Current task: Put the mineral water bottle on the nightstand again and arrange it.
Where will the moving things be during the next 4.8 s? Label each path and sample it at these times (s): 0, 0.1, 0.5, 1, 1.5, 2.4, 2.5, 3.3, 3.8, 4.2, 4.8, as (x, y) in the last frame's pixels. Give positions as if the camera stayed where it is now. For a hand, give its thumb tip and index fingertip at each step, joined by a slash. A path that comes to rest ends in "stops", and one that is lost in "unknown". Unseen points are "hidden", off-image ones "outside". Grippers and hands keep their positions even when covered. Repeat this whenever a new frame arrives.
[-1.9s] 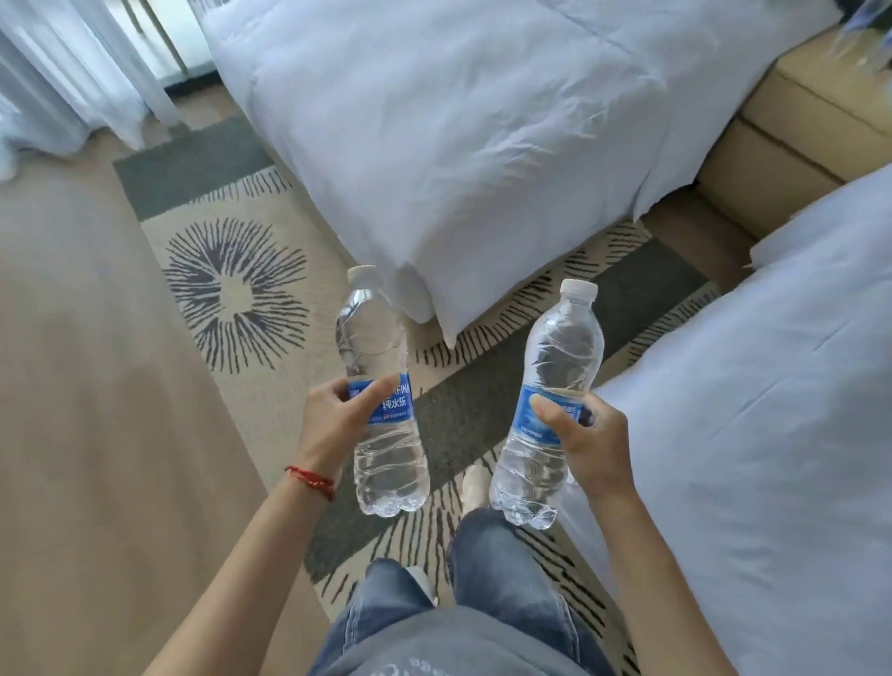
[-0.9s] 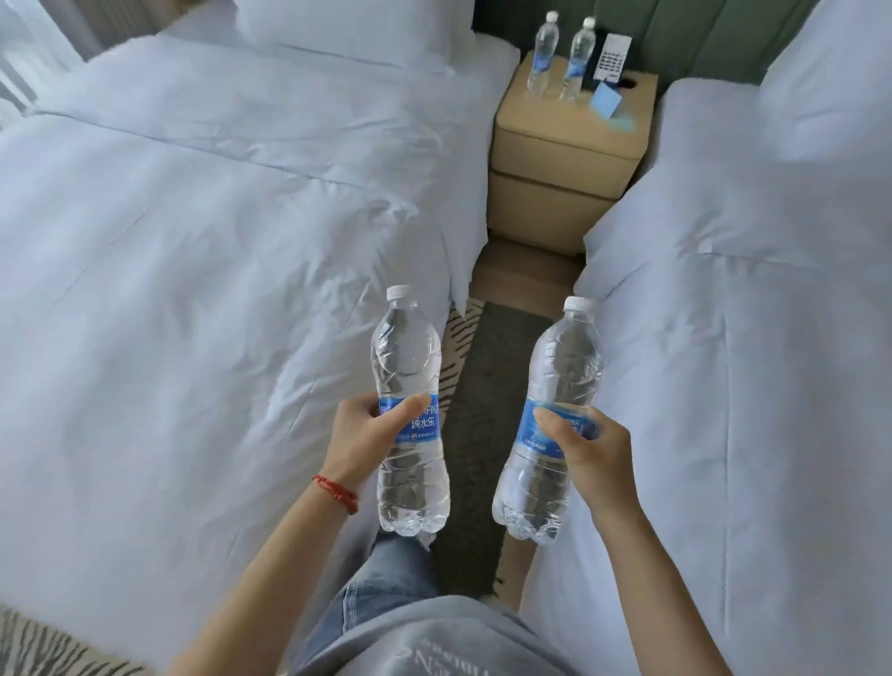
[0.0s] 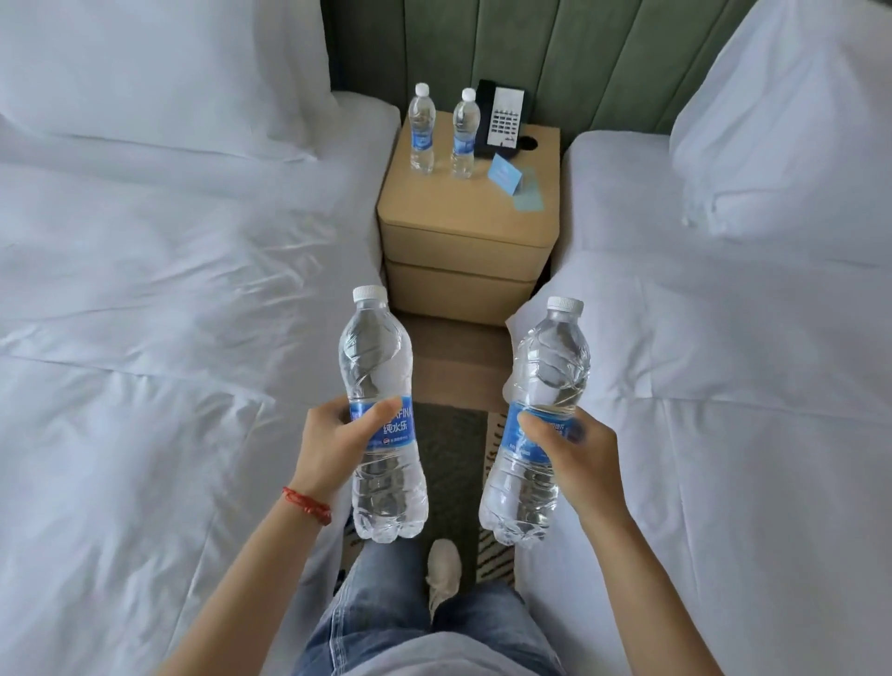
clear water bottle with blue label: (381, 417) (388, 370) (398, 204) (411, 110) (422, 109) (415, 159) (416, 161) (418, 149) stops
clear water bottle with blue label: (537, 424) (536, 377) (501, 217) (492, 109) (490, 119) (474, 165) (472, 162) stops
left hand: (399, 401)/(395, 412) (404, 353)/(402, 363) (410, 195)/(409, 197) (424, 116)/(418, 103) (436, 121)/(426, 108) (427, 166)/(416, 160) (428, 168)/(416, 161) (426, 140)/(413, 131) (418, 83)/(408, 76) (427, 98)/(421, 91) (428, 96)/(422, 90)
right hand: (520, 418)/(529, 416) (519, 373)/(529, 367) (488, 219)/(495, 212) (474, 112)/(488, 109) (472, 125)/(488, 120) (456, 171)/(474, 165) (455, 173)/(471, 155) (462, 131)/(480, 125) (466, 88)/(475, 83) (462, 98)/(474, 96) (459, 99)/(468, 95)

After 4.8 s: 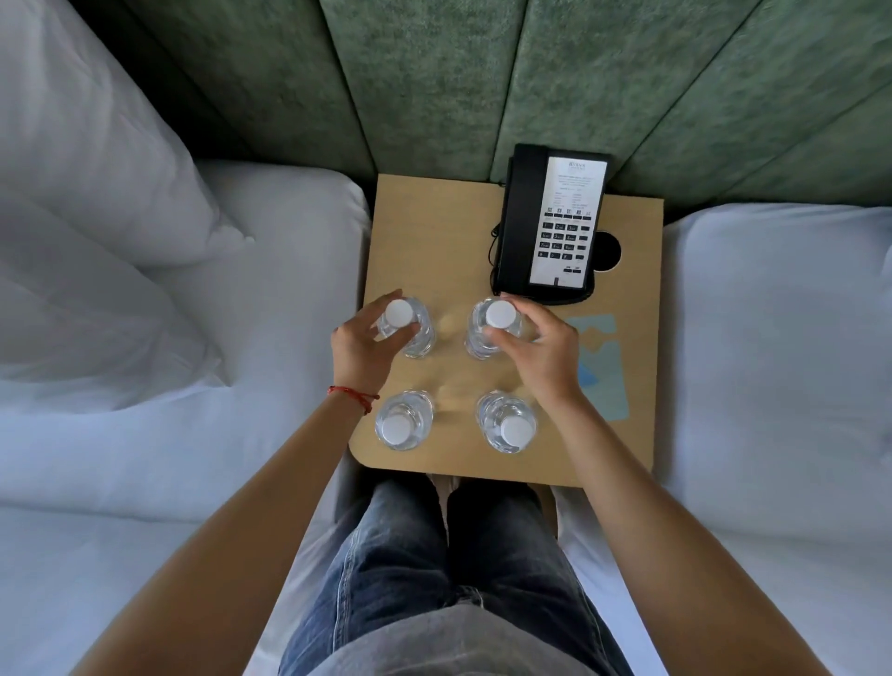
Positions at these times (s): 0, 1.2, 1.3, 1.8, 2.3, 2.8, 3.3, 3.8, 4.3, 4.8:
clear water bottle with blue label: (407, 326) (404, 193) (405, 193) (410, 194) (413, 194) stops
clear water bottle with blue label: (493, 326) (472, 200) (472, 198) (470, 197) stops
left hand: (415, 325)/(401, 295) (408, 173)/(394, 148) (408, 172)/(395, 147) (412, 175)/(404, 147) (418, 176)/(409, 147) (420, 179)/(417, 147) (418, 176)/(409, 148) (395, 274)/(394, 253) (405, 396)/(406, 371) (415, 444)/(406, 397)
right hand: (483, 328)/(501, 300) (461, 181)/(477, 160) (464, 179)/(478, 158) (463, 184)/(475, 159) (456, 180)/(474, 151) (460, 182)/(466, 155) (459, 184)/(477, 154) (480, 264)/(492, 237) (493, 394)/(498, 363) (497, 447)/(509, 407)

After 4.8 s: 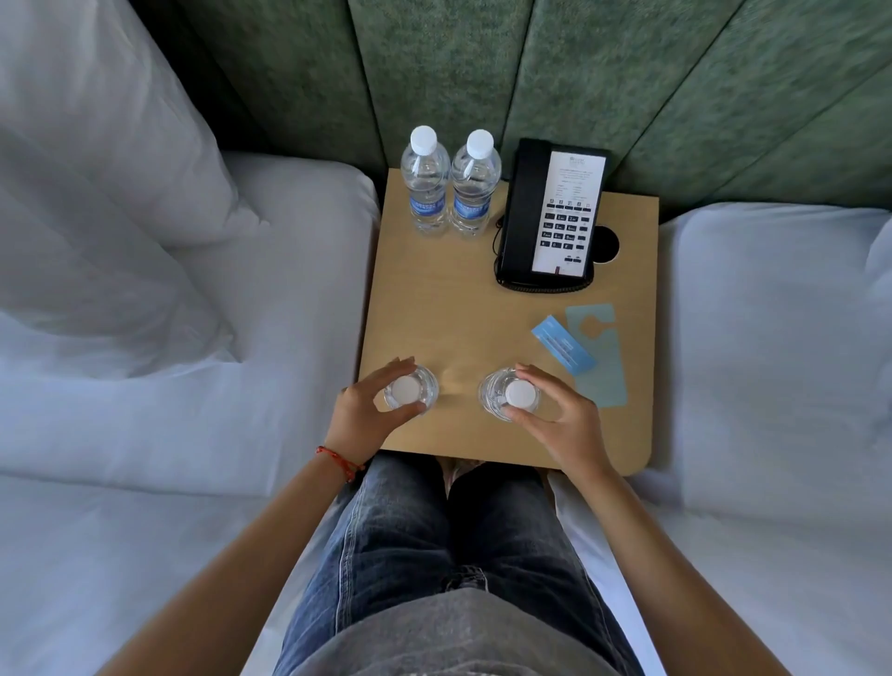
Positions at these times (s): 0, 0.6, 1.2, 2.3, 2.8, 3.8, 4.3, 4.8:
clear water bottle with blue label: (411, 389) (406, 339) (403, 241) (420, 224) stops
clear water bottle with blue label: (509, 393) (498, 342) (482, 248) (476, 228) stops
left hand: (423, 407)/(415, 362) (408, 333)/(396, 304) (408, 225)/(397, 203) (423, 211)/(413, 189) (426, 211)/(419, 185) (424, 214)/(425, 184) (421, 213)/(424, 184) (419, 212)/(414, 182)
right hand: (502, 410)/(514, 373) (492, 339)/(506, 310) (477, 234)/(490, 210) (466, 212)/(480, 192) (463, 214)/(478, 189) (464, 211)/(479, 190) (464, 213)/(479, 193) (466, 218)/(485, 189)

